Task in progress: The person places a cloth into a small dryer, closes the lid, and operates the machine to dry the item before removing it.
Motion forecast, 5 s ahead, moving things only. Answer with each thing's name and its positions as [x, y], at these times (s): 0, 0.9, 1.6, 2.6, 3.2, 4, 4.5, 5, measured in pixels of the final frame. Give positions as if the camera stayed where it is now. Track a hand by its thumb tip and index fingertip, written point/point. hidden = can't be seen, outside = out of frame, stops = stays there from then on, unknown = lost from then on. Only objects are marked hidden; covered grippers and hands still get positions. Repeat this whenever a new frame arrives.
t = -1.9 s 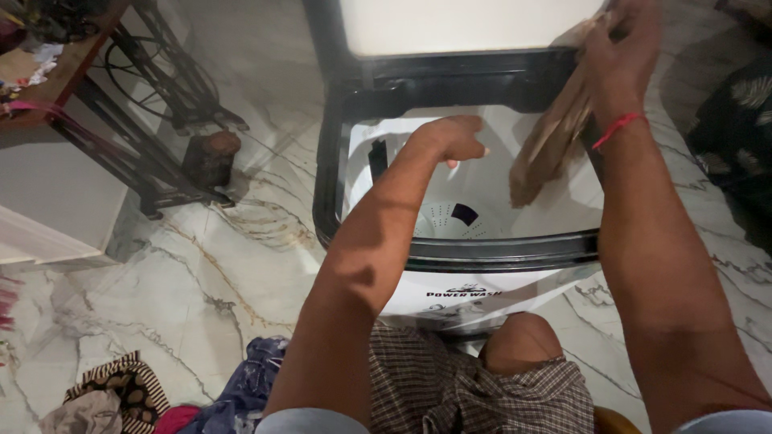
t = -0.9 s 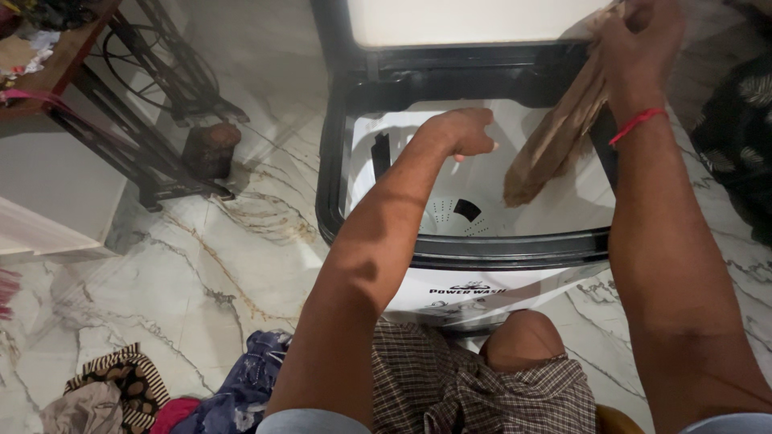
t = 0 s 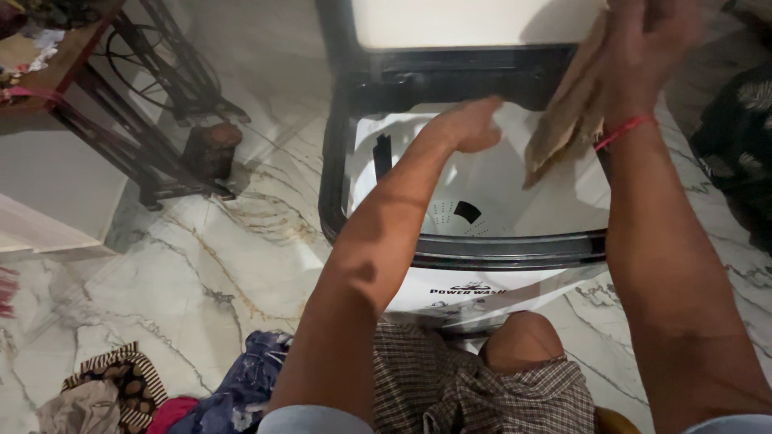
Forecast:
beige cloth: [572, 102] [478, 94] [474, 95] [522, 49] [525, 48] outside outside hidden
left hand: [500, 130]/[500, 94] [486, 36]/[485, 20] [466, 26]/[466, 10] [495, 54]/[498, 24] [476, 31]/[476, 15] [446, 57]/[448, 37] [446, 48]/[449, 32] [449, 44]/[445, 25]
right hand: [628, 8]/[625, 6] [481, 58]/[496, 7] [482, 73]/[495, 15] [541, 29]/outside outside outside outside unknown

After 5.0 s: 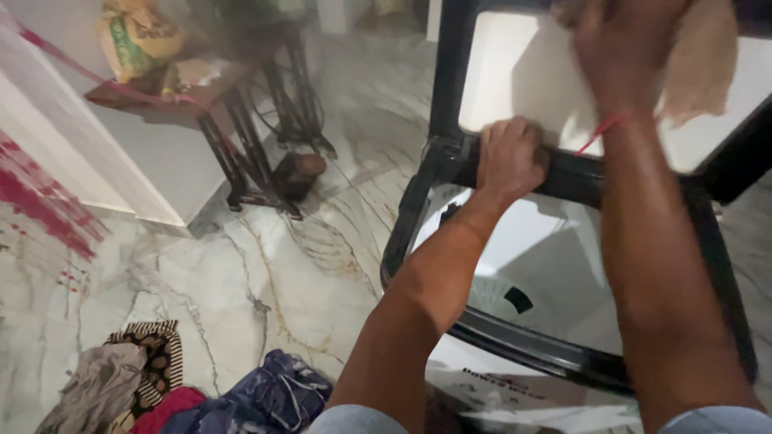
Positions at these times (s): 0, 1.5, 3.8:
beige cloth: hidden outside [580, 32]
left hand: [538, 150]/[538, 134] [534, 148]/[532, 144] [533, 152]/[532, 148]

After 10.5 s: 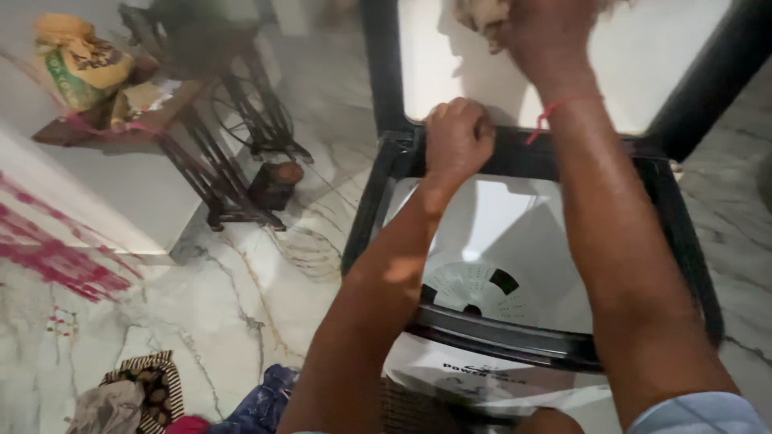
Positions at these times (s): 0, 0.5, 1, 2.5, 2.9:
beige cloth: [492, 17] [558, 11] [624, 4] hidden outside
left hand: [485, 121]/[483, 120] [488, 125]/[485, 127] [485, 113]/[484, 108] outside outside

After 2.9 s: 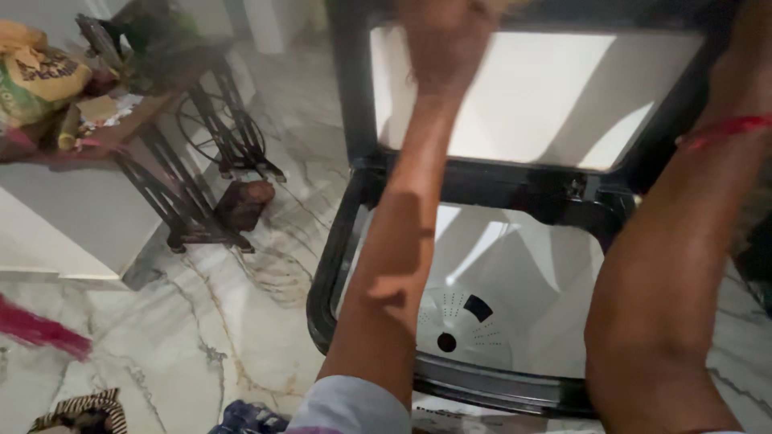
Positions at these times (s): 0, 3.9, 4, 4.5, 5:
beige cloth: [492, 7] [431, 103] [421, 96] [433, 128] [465, 160]
left hand: outside [420, 119]/[424, 103] [423, 123]/[423, 107] [441, 148]/[440, 125] [431, 139]/[453, 124]

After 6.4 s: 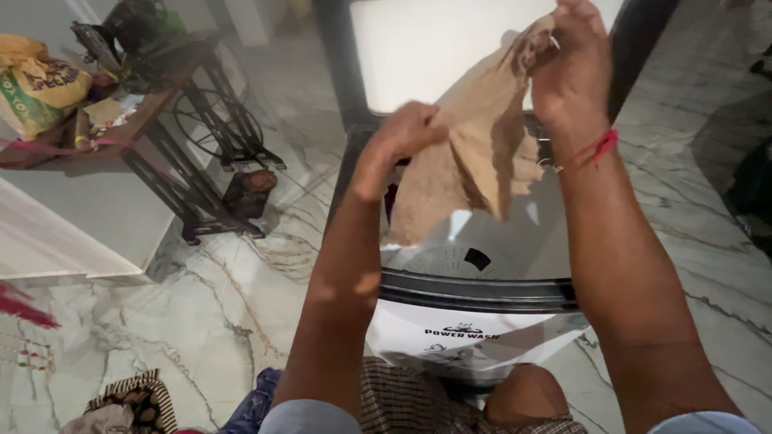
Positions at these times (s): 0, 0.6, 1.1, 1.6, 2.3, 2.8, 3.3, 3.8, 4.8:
beige cloth: [470, 151] [441, 90] [405, 63] [410, 58] [436, 60] [466, 50] [501, 51] [492, 52] [446, 81]
left hand: [448, 131]/[448, 127] [399, 74]/[388, 88] [411, 69]/[410, 71] [423, 75]/[409, 57] [446, 76]/[429, 55] [454, 76]/[436, 52] [466, 88]/[444, 58] [460, 114]/[443, 69] [449, 100]/[437, 72]
right hand: [560, 16]/[565, 5] [554, 21]/[560, 8] [435, 86]/[434, 58] [426, 126]/[425, 130] [435, 124]/[432, 118] [474, 61]/[464, 64] [489, 55]/[482, 48] [487, 71]/[477, 57] [454, 85]/[444, 52]

